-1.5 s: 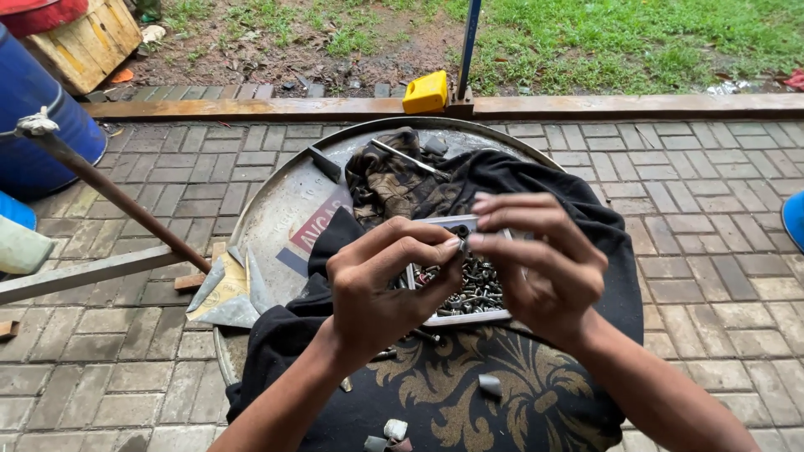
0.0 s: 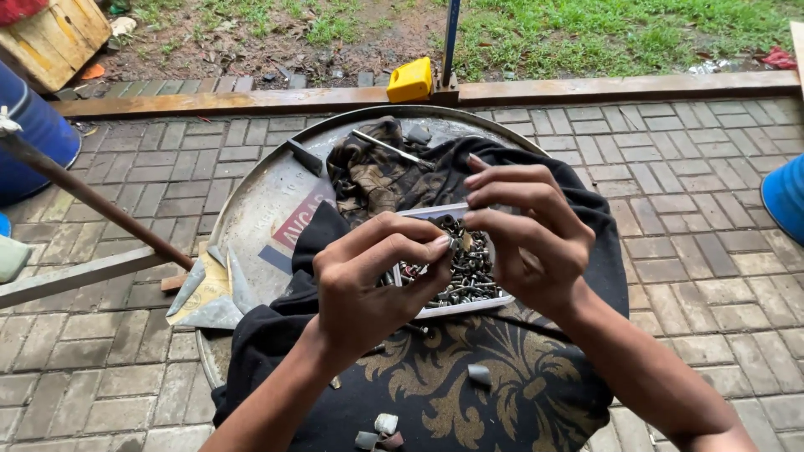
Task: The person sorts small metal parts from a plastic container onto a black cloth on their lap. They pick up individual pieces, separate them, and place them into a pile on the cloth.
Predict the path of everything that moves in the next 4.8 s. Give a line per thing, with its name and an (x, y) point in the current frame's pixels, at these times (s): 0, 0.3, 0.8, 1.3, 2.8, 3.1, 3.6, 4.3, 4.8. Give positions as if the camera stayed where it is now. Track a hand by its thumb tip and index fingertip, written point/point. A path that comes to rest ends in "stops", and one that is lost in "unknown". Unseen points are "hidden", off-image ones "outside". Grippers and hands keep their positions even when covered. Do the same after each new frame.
small metal bolt: (450, 244) (449, 241) (451, 244) (452, 245) (444, 244) (449, 245) (438, 231) stops
rolled gray sandpaper: hidden hidden (457, 244) (458, 244) hidden hidden (480, 199) (468, 246) (451, 258)
left hand: (450, 241)/(446, 258) (448, 241)/(444, 259) (456, 245)/(447, 263) (455, 247)/(449, 264) (446, 241)/(442, 259) (453, 250)/(438, 259) (438, 236)/(427, 237) (444, 244)/(433, 244) (442, 248)/(428, 251)
right hand: (479, 198)/(458, 219) (483, 224)/(457, 244) (483, 230)/(451, 251) (469, 228)/(451, 247) (467, 218)/(442, 243) (467, 210)/(455, 214) (477, 209)/(494, 184) (476, 250)/(474, 243) (463, 269)/(460, 254)

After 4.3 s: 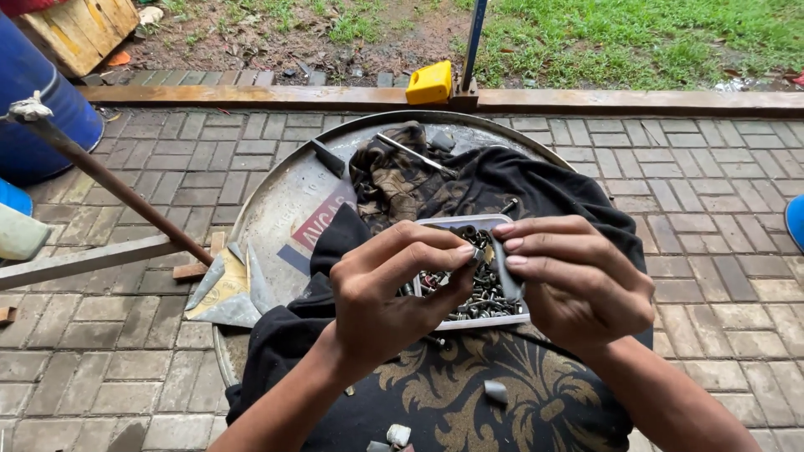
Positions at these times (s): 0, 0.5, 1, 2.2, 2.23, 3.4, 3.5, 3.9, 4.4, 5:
rolled gray sandpaper: (504, 267) (486, 279) (506, 243) (488, 245) (488, 246) (490, 235) (491, 234) (489, 237) (488, 240) (489, 244)
left hand: (478, 263)/(467, 263) (477, 268)/(463, 270) (467, 247)/(457, 252) (480, 257)/(472, 257) (480, 257)/(472, 257) (471, 248)/(470, 240) (472, 247)/(471, 238) (472, 245)/(471, 240) (472, 251)/(469, 247) (479, 260)/(473, 258)
right hand: (513, 273)/(510, 265) (497, 291)/(494, 275) (524, 281)/(502, 257) (511, 256)/(494, 247) (511, 256)/(493, 249) (487, 251)/(500, 219) (488, 248)/(497, 222) (489, 252)/(490, 239) (501, 249)/(489, 250) (509, 251)/(492, 254)

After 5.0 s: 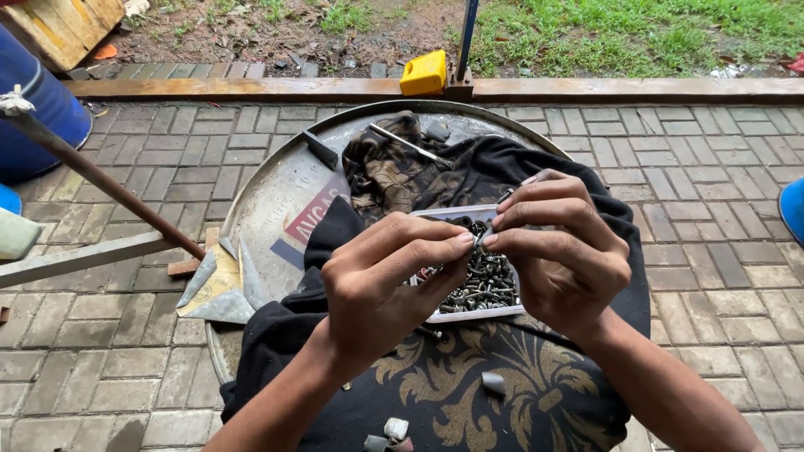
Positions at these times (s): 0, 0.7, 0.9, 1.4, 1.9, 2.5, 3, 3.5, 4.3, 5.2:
rolled gray sandpaper: (486, 234) (488, 233) (489, 233) (491, 234) (490, 235) (491, 234) (492, 234) (493, 240) (496, 237) (483, 177)
left hand: (476, 250)/(470, 248) (480, 252)/(467, 252) (478, 251)/(469, 252) (479, 255)/(470, 254) (481, 257)/(472, 255) (480, 254)/(471, 256) (484, 258)/(471, 258) (486, 260)/(472, 262) (487, 260)/(477, 257) (466, 249)/(458, 227)
right hand: (507, 240)/(489, 244) (508, 242)/(490, 245) (505, 242)/(489, 247) (514, 240)/(492, 246) (515, 242)/(491, 253) (517, 238)/(493, 251) (520, 238)/(492, 251) (519, 250)/(492, 261) (522, 238)/(492, 253) (481, 181)/(485, 159)

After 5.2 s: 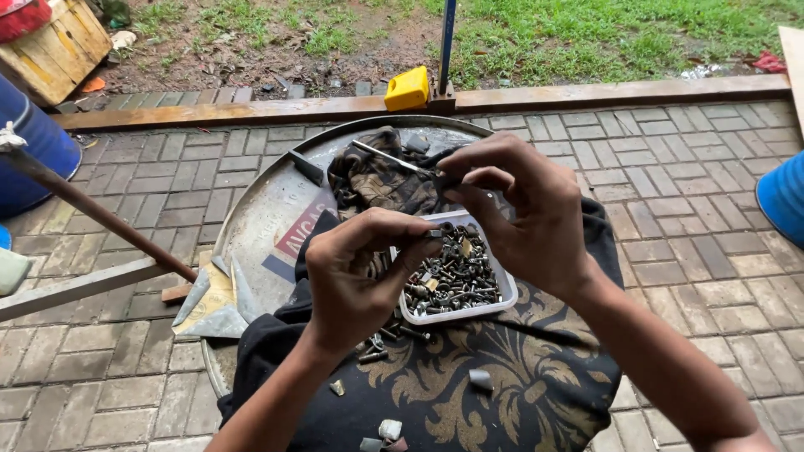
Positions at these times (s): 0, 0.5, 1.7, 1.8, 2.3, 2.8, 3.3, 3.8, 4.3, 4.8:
small metal bolt: (435, 232) (439, 240) (442, 246) stops
rolled gray sandpaper: (447, 183) (457, 222) (456, 223) (458, 227) (452, 239) (452, 237) (454, 230) (447, 247) (444, 253) (452, 238)
left hand: (437, 249)/(427, 230) (441, 250)/(434, 241) (447, 254)/(441, 250) (451, 260)/(442, 257) (445, 256)/(438, 249) (447, 257)/(437, 251) (448, 255)/(439, 253) (443, 256)/(436, 249) (442, 258)/(436, 252) (449, 259)/(438, 256)
right hand: (446, 187)/(447, 167) (461, 243)/(463, 240) (459, 256)/(454, 248) (464, 264)/(456, 254) (453, 264)/(450, 262) (454, 265)/(449, 262) (453, 263)/(450, 260) (448, 278)/(444, 276) (443, 285)/(441, 284) (453, 271)/(449, 265)

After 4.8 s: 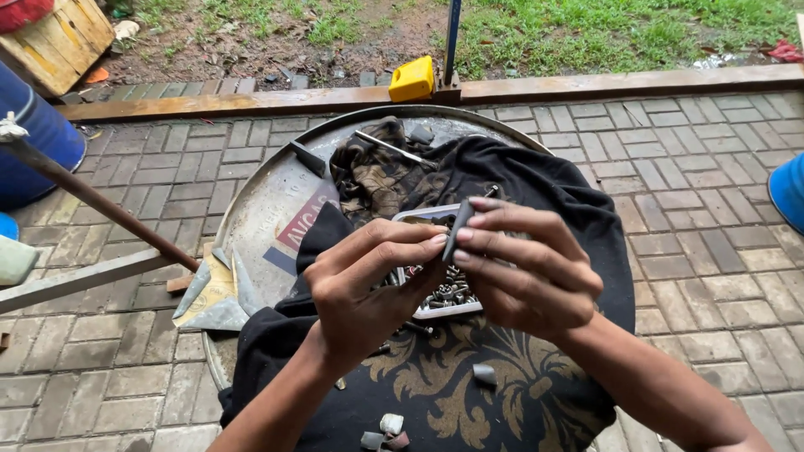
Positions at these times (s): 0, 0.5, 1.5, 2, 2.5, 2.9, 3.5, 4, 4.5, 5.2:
rolled gray sandpaper: (457, 231) (454, 241) (456, 223) (459, 217) (460, 218) (461, 218) (472, 209) (463, 223) (452, 240) (460, 236)
right hand: (457, 266)/(453, 259) (462, 273)/(452, 268) (462, 240)/(458, 234) (457, 246)/(451, 240) (453, 248)/(451, 243) (454, 248)/(453, 245) (467, 237)/(468, 232) (466, 255)/(462, 248) (450, 274)/(449, 273) (471, 267)/(456, 266)

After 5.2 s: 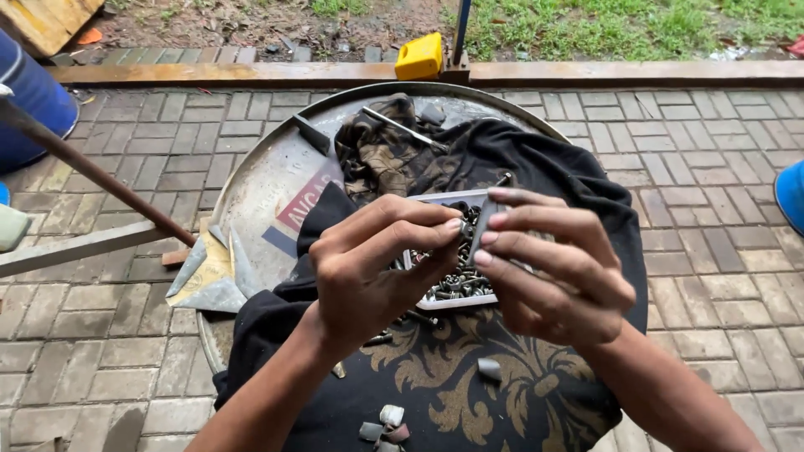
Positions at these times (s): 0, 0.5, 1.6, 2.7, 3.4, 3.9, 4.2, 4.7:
rolled gray sandpaper: (482, 229) (481, 224) (497, 198) (473, 220) (469, 242) (469, 245) (481, 219) (484, 216)
left hand: (464, 241)/(454, 238) (471, 247)/(459, 247) (473, 240)/(460, 245) (474, 241)/(459, 242) (470, 248)/(457, 246) (477, 255)/(463, 251) (479, 245)/(465, 249) (475, 248)/(461, 255)
right hand: (494, 263)/(478, 261) (491, 258)/(476, 258) (511, 244)/(488, 226) (465, 237)/(463, 250) (455, 272)/(465, 274) (453, 285)/(458, 289) (475, 239)/(470, 251) (479, 213)/(475, 235)

